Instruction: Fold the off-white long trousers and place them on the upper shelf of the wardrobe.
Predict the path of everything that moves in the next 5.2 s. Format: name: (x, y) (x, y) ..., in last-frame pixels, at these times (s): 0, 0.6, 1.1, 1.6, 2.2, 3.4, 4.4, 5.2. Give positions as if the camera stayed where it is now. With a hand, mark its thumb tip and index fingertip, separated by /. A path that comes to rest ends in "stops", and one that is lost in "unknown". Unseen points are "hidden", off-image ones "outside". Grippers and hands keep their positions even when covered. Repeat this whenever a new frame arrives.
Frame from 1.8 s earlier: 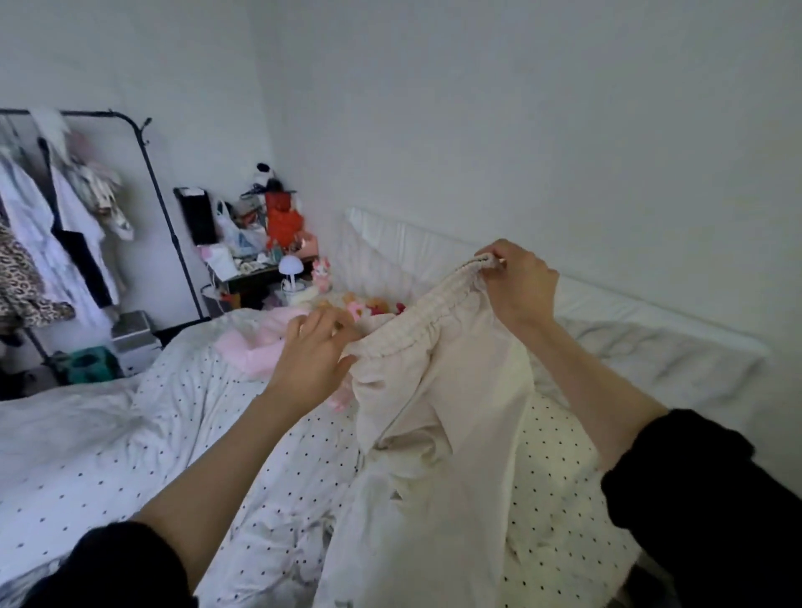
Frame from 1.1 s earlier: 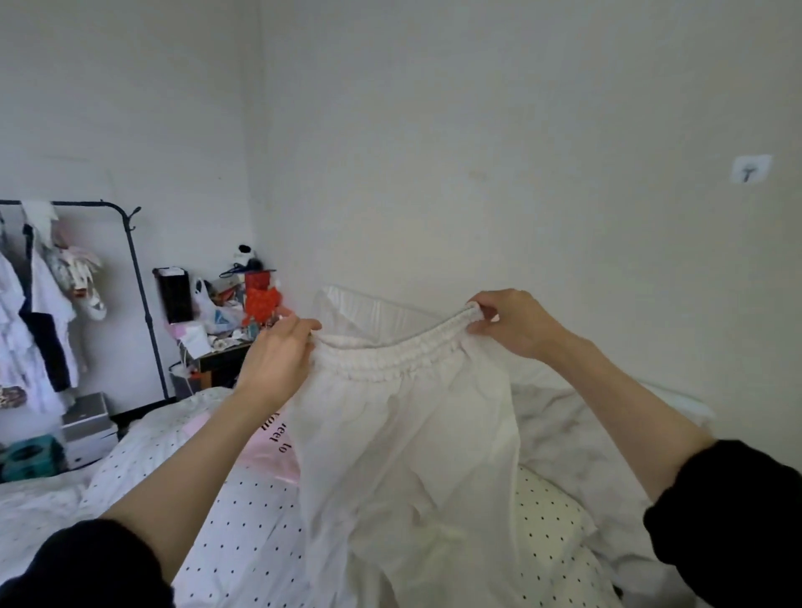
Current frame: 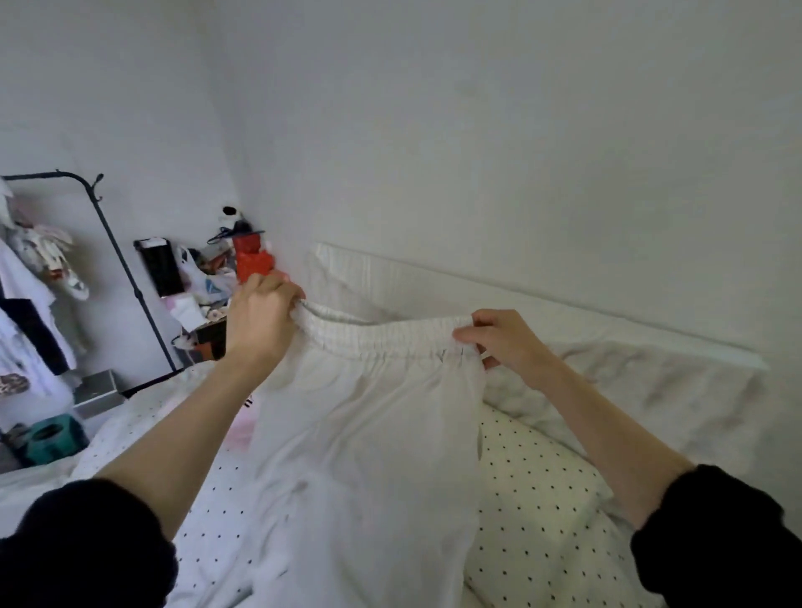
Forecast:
off-white long trousers: (363, 483) (490, 477) (455, 511) (448, 539) (410, 543) (414, 573) (391, 588) (398, 605)
left hand: (274, 310)/(291, 294) (458, 388)/(465, 375) (440, 562)/(428, 531) outside outside outside outside outside
right hand: (455, 335)/(465, 342) (548, 403)/(546, 398) (486, 511)/(477, 496) outside outside outside outside outside

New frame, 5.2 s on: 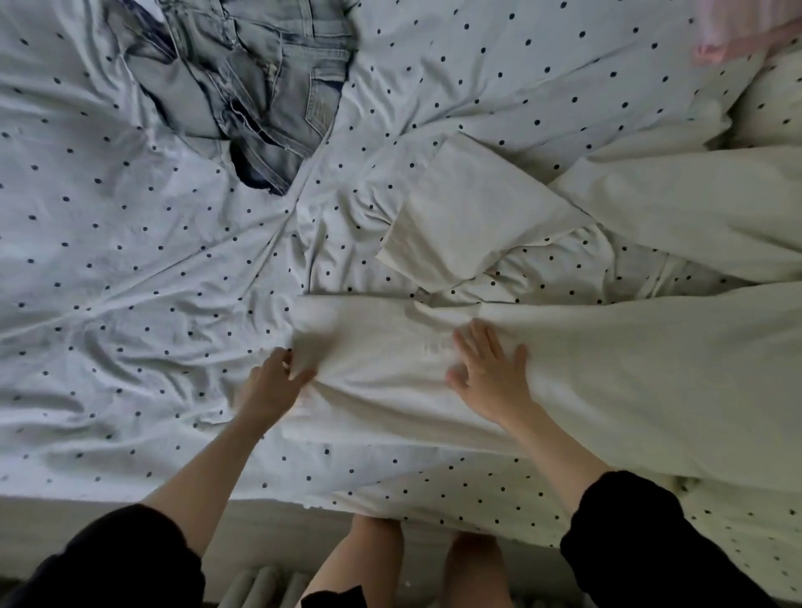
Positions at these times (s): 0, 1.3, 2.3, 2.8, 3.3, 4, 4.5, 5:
off-white long trousers: (614, 338) (675, 244) (637, 248) (637, 248) (637, 248) (612, 308) (643, 283) (590, 234)
left hand: (313, 368)/(293, 362) (336, 191)/(349, 144) (310, 239)/(314, 188) (382, 296)/(378, 255) (563, 433)/(581, 383) (609, 456)/(640, 410) (680, 392)/(683, 366) (680, 125)/(668, 124)
right hand: (450, 366)/(455, 327) (559, 204)/(572, 156) (502, 257)/(500, 197) (476, 333)/(474, 287) (694, 452)/(701, 400) outside outside outside

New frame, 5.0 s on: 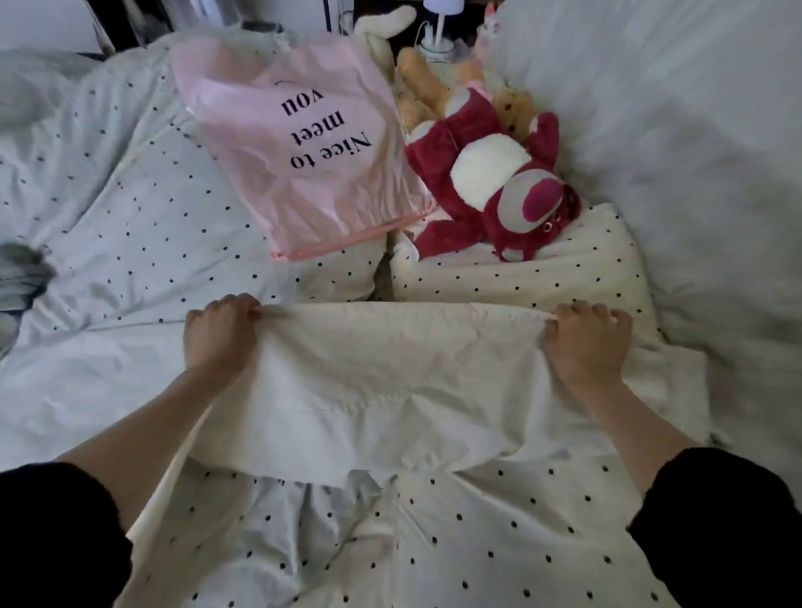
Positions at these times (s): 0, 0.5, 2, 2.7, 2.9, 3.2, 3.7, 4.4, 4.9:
off-white long trousers: (326, 395) (325, 405) (336, 397) (274, 404) (265, 400) (269, 399) (312, 389) (370, 394) (306, 425)
left hand: (246, 309)/(252, 308) (260, 346)/(261, 313) (28, 321)/(36, 295) outside outside outside outside/(11, 361) (109, 398)/(107, 396) outside
right hand: (560, 326)/(566, 330) (499, 318)/(523, 299) (113, 381)/(131, 337) (28, 413)/(60, 382) (28, 415)/(61, 385) (27, 442)/(43, 403) (123, 345)/(118, 358) (170, 421)/(168, 377) (7, 494)/(32, 431)

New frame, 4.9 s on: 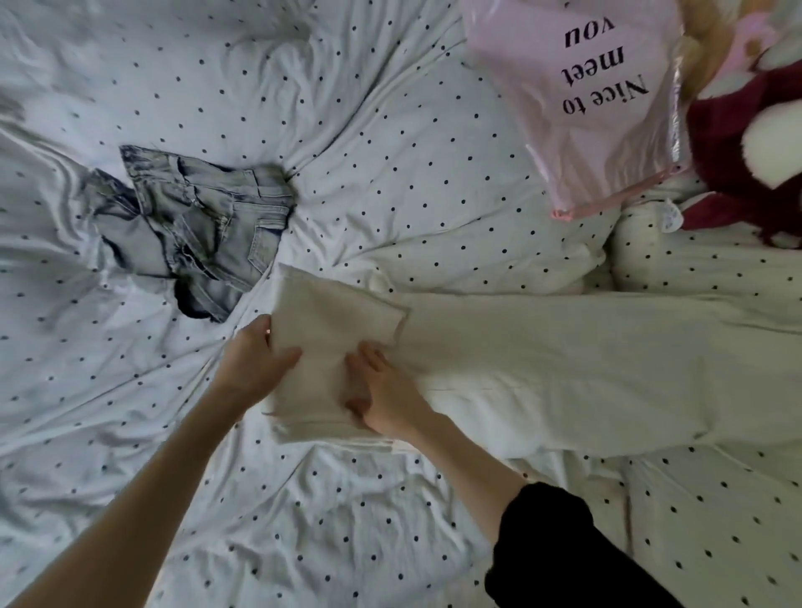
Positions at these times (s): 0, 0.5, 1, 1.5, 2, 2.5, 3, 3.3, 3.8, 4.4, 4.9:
off-white long trousers: (526, 374) (578, 378) (589, 382) (573, 378) (654, 387) (656, 387) (639, 389) (632, 394) (568, 402) (593, 403) (575, 400)
left hand: (297, 346)/(283, 333) (488, 382)/(462, 332) (437, 417)/(390, 352) (403, 386)/(397, 374) (583, 351)/(568, 324) (528, 364)/(528, 359) (540, 365)/(522, 372) (542, 372)/(531, 366) (545, 357)/(529, 334) (486, 368)/(554, 362) (502, 367)/(561, 361)
right hand: (349, 399)/(348, 349) (519, 341)/(483, 350) (491, 355)/(512, 309) (444, 397)/(451, 351) (630, 320)/(591, 327) (619, 373)/(629, 329) (598, 389)/(593, 351) (587, 382)/(580, 340) (608, 368)/(586, 360) (573, 410)/(598, 375) (569, 413)/(585, 373)

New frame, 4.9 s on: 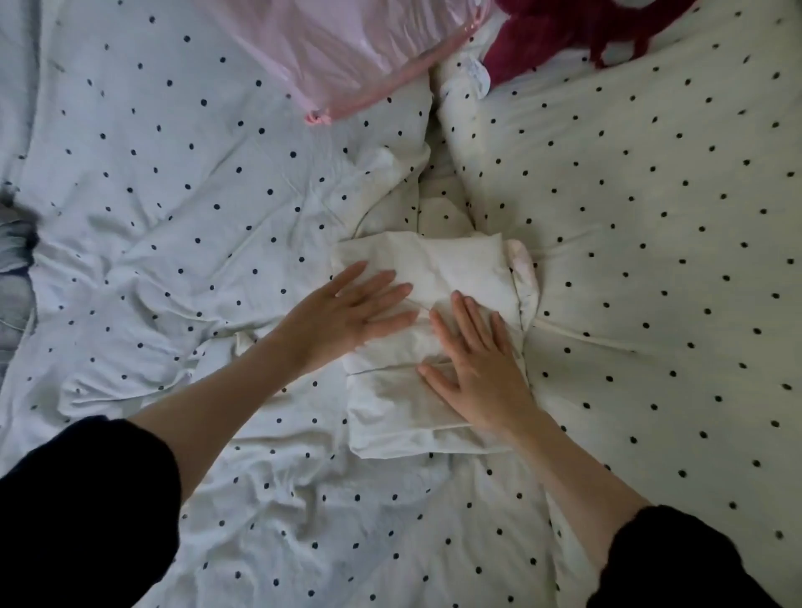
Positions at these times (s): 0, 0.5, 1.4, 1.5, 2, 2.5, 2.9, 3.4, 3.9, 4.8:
off-white long trousers: (432, 341) (347, 412) hidden hidden hidden hidden hidden hidden hidden hidden
left hand: (344, 333)/(404, 301) (301, 403)/(325, 359) unknown
right hand: (421, 361)/(435, 305) (315, 545)/(395, 388) unknown

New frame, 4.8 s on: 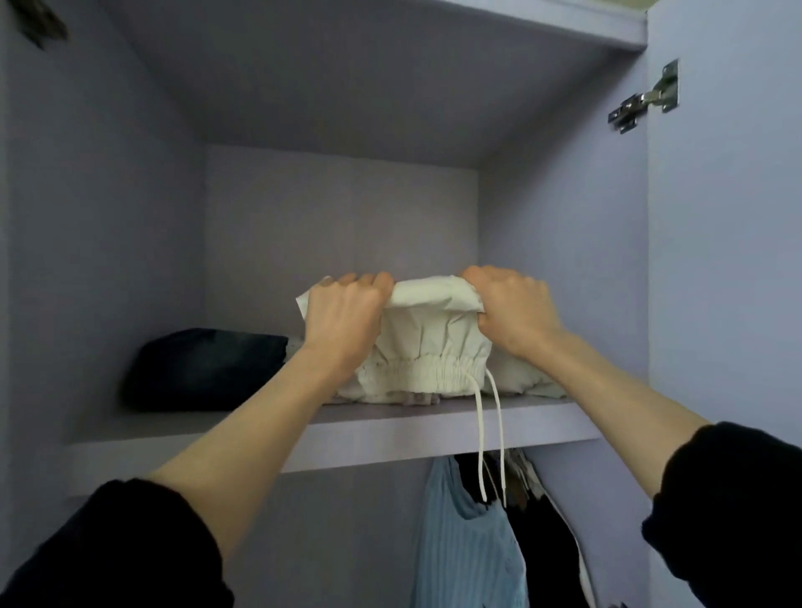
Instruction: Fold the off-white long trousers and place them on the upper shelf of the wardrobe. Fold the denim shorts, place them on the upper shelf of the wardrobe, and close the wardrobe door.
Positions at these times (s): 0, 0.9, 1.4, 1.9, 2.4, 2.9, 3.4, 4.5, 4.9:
off-white long trousers: (414, 332) (366, 340) (365, 343) (365, 356) hidden hidden hidden hidden hidden
left hand: (358, 311)/(375, 300) (356, 348)/(348, 336) (364, 373)/(362, 336) (439, 467)/(436, 422) outside unknown
right hand: (483, 302)/(461, 276) (396, 349)/(379, 328) (394, 370)/(386, 334) (476, 460)/(468, 416) unknown

